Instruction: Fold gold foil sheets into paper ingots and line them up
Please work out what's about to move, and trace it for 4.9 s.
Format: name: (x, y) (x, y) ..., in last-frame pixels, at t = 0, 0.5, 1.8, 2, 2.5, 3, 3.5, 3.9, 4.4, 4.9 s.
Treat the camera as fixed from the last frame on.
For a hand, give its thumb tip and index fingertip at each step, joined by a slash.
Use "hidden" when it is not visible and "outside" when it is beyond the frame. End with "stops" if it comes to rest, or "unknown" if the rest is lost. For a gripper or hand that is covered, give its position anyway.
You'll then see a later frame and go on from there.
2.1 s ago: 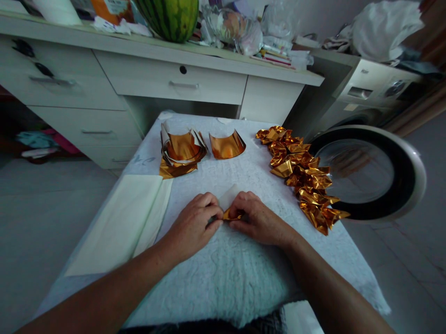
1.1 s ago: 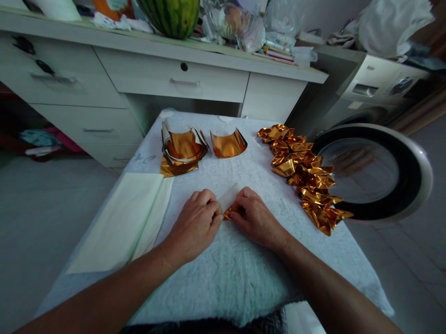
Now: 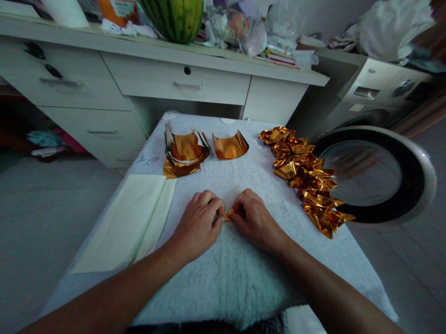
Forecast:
gold foil sheet with white backing: (229, 208) (230, 211) (232, 212) (233, 211) (238, 205) (235, 205) (236, 200) (232, 196) (228, 196) (229, 192)
left hand: (220, 216)/(223, 217) (220, 217)/(234, 212) (218, 217)/(232, 213) (219, 218)/(233, 212) (228, 214)/(233, 214) (223, 214)/(225, 193) (226, 212)/(223, 191) (221, 196)/(211, 181) (215, 192)/(203, 183) (221, 197)/(219, 182)
right hand: (234, 213)/(236, 214) (233, 214)/(235, 210) (245, 214)/(227, 192) (245, 218)/(232, 193) (246, 197)/(246, 191) (246, 201)/(246, 194) (246, 198)/(250, 195) (240, 203)/(248, 199) (239, 207)/(242, 199) (235, 202)/(242, 200)

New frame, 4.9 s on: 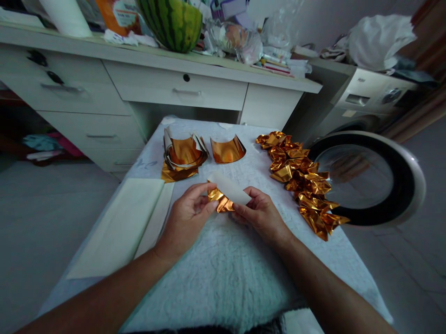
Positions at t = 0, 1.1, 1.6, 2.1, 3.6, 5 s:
gold foil sheet with white backing: (226, 196) (223, 199) (221, 205) stops
left hand: (219, 200)/(217, 186) (217, 201)/(217, 186) (211, 206)/(222, 195) (213, 211)/(222, 203) (219, 223)/(217, 220) (218, 222)/(217, 218)
right hand: (232, 205)/(239, 203) (243, 219)/(232, 195) (234, 221)/(225, 226) (228, 218)/(225, 222) (224, 214)/(226, 217) (226, 215)/(227, 210)

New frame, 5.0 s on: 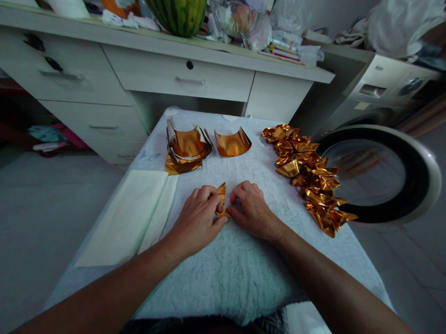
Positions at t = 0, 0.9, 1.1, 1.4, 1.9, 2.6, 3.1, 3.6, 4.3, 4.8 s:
left hand: (223, 216)/(221, 212) (222, 217)/(221, 213) (223, 218)/(224, 215) (223, 219)/(225, 218) (215, 212)/(220, 211) (212, 204)/(220, 207) (220, 212)/(222, 204) (203, 195)/(208, 193) (214, 196)/(222, 191) (215, 201)/(225, 199)
right hand: (230, 208)/(231, 204) (238, 201)/(241, 194) (238, 191)/(231, 182) (236, 187)/(230, 189) (236, 195)/(234, 193) (241, 200)/(236, 204) (238, 196)/(233, 198) (239, 196)/(234, 195) (238, 202)/(233, 206) (241, 220)/(230, 211)

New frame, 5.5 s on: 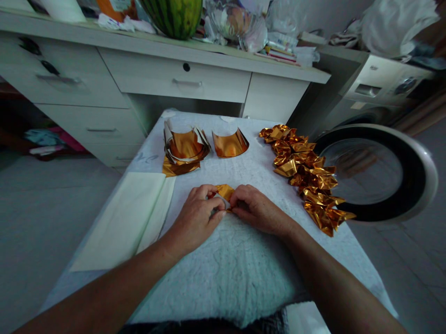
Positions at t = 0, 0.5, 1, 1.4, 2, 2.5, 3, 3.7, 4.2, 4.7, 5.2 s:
left hand: (222, 211)/(223, 214) (221, 209)/(222, 213) (222, 207)/(222, 212) (222, 207)/(222, 212) (222, 207)/(222, 211) (222, 208)/(229, 207) (221, 209)/(227, 205) (219, 209)/(227, 206) (207, 212)/(222, 201) (205, 205)/(221, 195) (205, 210)/(220, 202)
right hand: (235, 208)/(233, 210) (233, 209)/(230, 203) (242, 203)/(229, 200) (234, 207)/(227, 203) (233, 207)/(228, 203) (234, 207)/(228, 203) (229, 203)/(222, 194) (241, 210)/(225, 188) (232, 212)/(231, 213) (234, 208)/(230, 212) (230, 212)/(226, 212)

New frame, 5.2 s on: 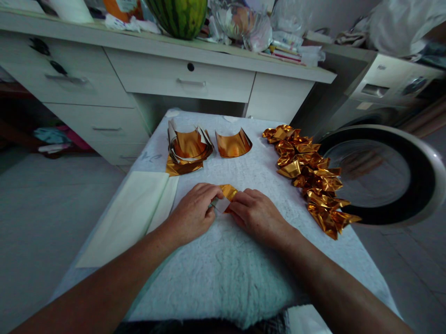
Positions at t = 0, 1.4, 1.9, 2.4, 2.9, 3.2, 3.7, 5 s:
left hand: (208, 210)/(222, 202) (218, 205)/(221, 205) (218, 205)/(217, 208) (218, 203)/(215, 207) (216, 200)/(213, 206) (217, 199)/(210, 204) (216, 201)/(210, 205) (217, 196)/(219, 192)
right hand: (233, 212)/(228, 212) (242, 207)/(239, 210) (240, 207)/(238, 209) (240, 203)/(239, 207) (239, 196)/(239, 204) stops

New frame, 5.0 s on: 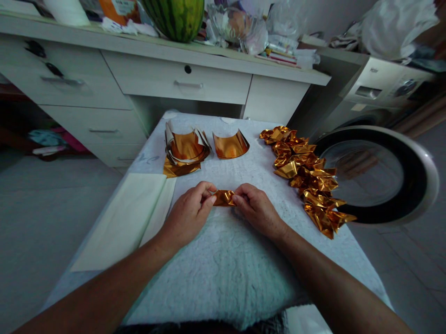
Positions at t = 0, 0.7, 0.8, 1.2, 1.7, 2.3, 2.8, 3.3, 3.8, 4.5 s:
gold foil sheet with white backing: (223, 198) (223, 203) (223, 204) (222, 205) (220, 206) (216, 206) (216, 207) (216, 206) (222, 206) (223, 205)
left hand: (214, 197)/(217, 193) (213, 202)/(216, 206) (211, 204)/(216, 199) (211, 206)/(216, 205) (206, 206)/(217, 207) (212, 211)/(217, 208) (207, 209)/(217, 208) (206, 209)/(217, 208) (205, 210)/(217, 208) (203, 209)/(217, 207)
right hand: (234, 196)/(234, 202) (234, 201)/(233, 198) (234, 202)/(234, 201) (233, 202)/(233, 203) (231, 203)/(226, 208) (218, 208)/(225, 206) (220, 206)/(226, 206) (219, 209)/(225, 205) (236, 204)/(233, 200) (243, 207)/(234, 198)

